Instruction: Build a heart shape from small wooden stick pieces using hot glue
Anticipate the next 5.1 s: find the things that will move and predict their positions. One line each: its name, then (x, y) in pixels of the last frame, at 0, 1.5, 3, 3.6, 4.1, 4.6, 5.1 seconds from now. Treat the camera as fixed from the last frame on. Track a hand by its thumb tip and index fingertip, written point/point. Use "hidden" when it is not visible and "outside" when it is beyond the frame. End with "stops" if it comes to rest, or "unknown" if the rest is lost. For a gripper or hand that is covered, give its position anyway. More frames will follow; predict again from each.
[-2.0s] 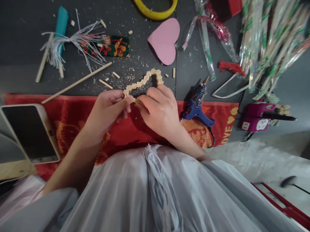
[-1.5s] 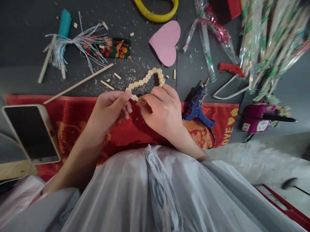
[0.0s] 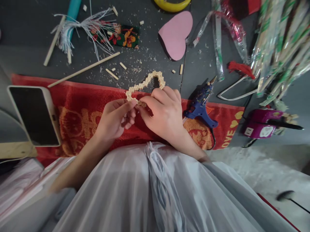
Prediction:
heart-shaped frame of wooden stick pieces: (146, 86) (146, 95) (146, 107) stops
small glued cluster of wooden stick pieces: (138, 103) (139, 113) (146, 121) stops
left hand: (135, 102)/(133, 110) (143, 112)/(129, 124) (141, 117)/(140, 132) (142, 120)/(142, 131) (144, 119)/(140, 135) (146, 120)/(140, 133) (143, 120)/(140, 132)
right hand: (141, 101)/(143, 109) (145, 112)/(144, 115) (146, 123)/(145, 118) stops

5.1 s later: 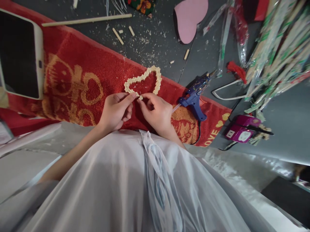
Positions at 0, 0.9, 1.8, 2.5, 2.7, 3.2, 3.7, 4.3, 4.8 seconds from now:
heart-shaped frame of wooden stick pieces: (143, 81) (144, 81) (143, 82) (142, 82) (143, 81) (144, 80) (138, 71) stops
left hand: (138, 93)/(132, 104) (137, 95)/(131, 105) (138, 95)/(133, 106) (140, 92)/(132, 105) (141, 92)/(131, 105) (134, 92)/(128, 104) (119, 87)/(124, 82) (113, 84)/(118, 80) (121, 83)/(119, 81)
right hand: (139, 100)/(139, 97) (139, 98)/(137, 96) (136, 98)/(138, 103) (139, 100)/(138, 102) (144, 99)/(141, 98) (140, 99)/(141, 102) (149, 92)/(149, 94) (150, 84)/(153, 84) (146, 88)/(148, 86)

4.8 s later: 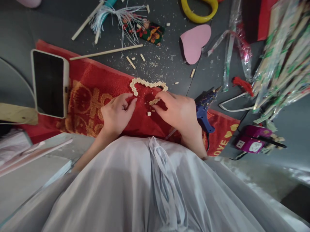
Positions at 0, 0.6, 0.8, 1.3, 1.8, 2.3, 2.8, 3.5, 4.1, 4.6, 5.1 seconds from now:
blue hot glue gun: (204, 106) (204, 106) (204, 106) (204, 106) (204, 106) (204, 106) (204, 106) (204, 106) (197, 104) (234, 124) (210, 140)
small glued cluster of wooden stick pieces: (149, 113) (149, 113) (149, 113) (150, 113) (149, 112) (156, 110) (157, 113) (148, 107) (161, 109) (166, 102) (170, 111)
left hand: (133, 99)/(131, 97) (134, 98)/(132, 97) (134, 98)/(132, 96) (147, 115)/(145, 112) (148, 115)/(148, 111) (162, 117)/(157, 115) (160, 116)/(154, 119) (151, 104)/(148, 102) (167, 105)/(160, 102) (171, 93)/(169, 99) (177, 99)/(168, 106)
right hand: (156, 103)/(157, 101) (176, 101)/(174, 95) (170, 108)/(171, 109) (156, 112)/(154, 111) (159, 111)/(157, 109) (159, 109)/(154, 106) (159, 115)/(153, 109) (159, 108)/(157, 106) (196, 118)/(204, 111) (219, 137)/(214, 121) (203, 157)/(185, 145)

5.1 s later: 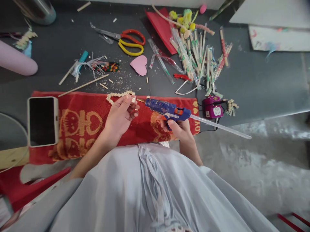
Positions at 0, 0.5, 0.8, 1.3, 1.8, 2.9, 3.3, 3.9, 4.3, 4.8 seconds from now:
blue hot glue gun: (168, 110) (167, 111) (167, 110) (169, 111) (169, 111) (168, 111) (170, 100) (166, 99) stops
small glued cluster of wooden stick pieces: (134, 101) (136, 103) (136, 102) (136, 102) (136, 103) (136, 103) (129, 103) (124, 109) (125, 109) (131, 110)
left hand: (133, 91)/(133, 99) (135, 95)/(133, 104) (135, 95)/(133, 103) (134, 95)/(134, 103) (135, 95)/(134, 103) (135, 96)/(134, 104) (129, 97)/(126, 103) (123, 102)/(121, 108) (125, 102)/(123, 109) (130, 102)/(130, 110)
right hand: (166, 120)/(159, 124) (166, 120)/(160, 125) (166, 119)/(162, 128) (168, 120)/(164, 128) (167, 120)/(163, 128) (168, 120)/(164, 128) (167, 110)/(169, 101) (140, 110)/(140, 112) (135, 110)/(135, 111) (136, 112)/(135, 112)

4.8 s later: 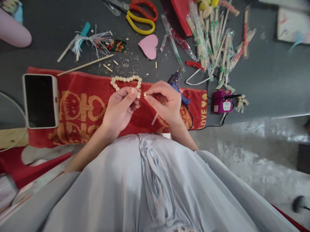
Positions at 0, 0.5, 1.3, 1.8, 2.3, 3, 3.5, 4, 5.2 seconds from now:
small glued cluster of wooden stick pieces: (139, 95) (140, 96) (138, 97) (129, 97) (116, 101) (116, 103) (116, 103) (117, 106) (119, 102)
left hand: (138, 85)/(137, 95) (140, 89)/(137, 96) (140, 90)/(136, 97) (131, 101)/(130, 94) (118, 103)/(120, 100) (117, 106)/(118, 105) (116, 106)/(117, 101) (116, 108)/(120, 106) (120, 106)/(119, 103)
right hand: (145, 96)/(143, 97) (141, 98)/(141, 100) (140, 97)/(141, 98) (129, 99)/(129, 98) (116, 101)/(118, 102) (115, 107)/(113, 101) (116, 103)/(119, 107) (116, 107)/(121, 109) (118, 107)/(127, 102)

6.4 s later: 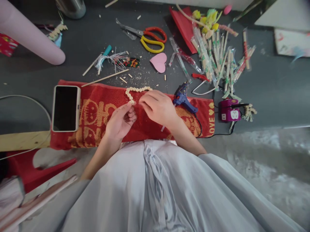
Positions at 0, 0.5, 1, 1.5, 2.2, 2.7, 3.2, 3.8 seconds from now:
small glued cluster of wooden stick pieces: (132, 102) (76, 99) (80, 108) (109, 110) (126, 107) (126, 107) (130, 110) (134, 112)
left hand: (131, 102)/(130, 107) (77, 101)/(80, 100) (84, 109)/(81, 110) (110, 111)/(108, 112) (125, 110)/(126, 109) (125, 111)/(126, 110) (132, 115)/(134, 115) (132, 114)/(133, 114)
right hand: (143, 100)/(140, 105) (185, 64)/(184, 67) (179, 56)/(183, 55) (172, 74)/(174, 76) (136, 101)/(137, 102) (136, 99)/(136, 103) (138, 101)/(137, 104) (149, 108)/(148, 111)

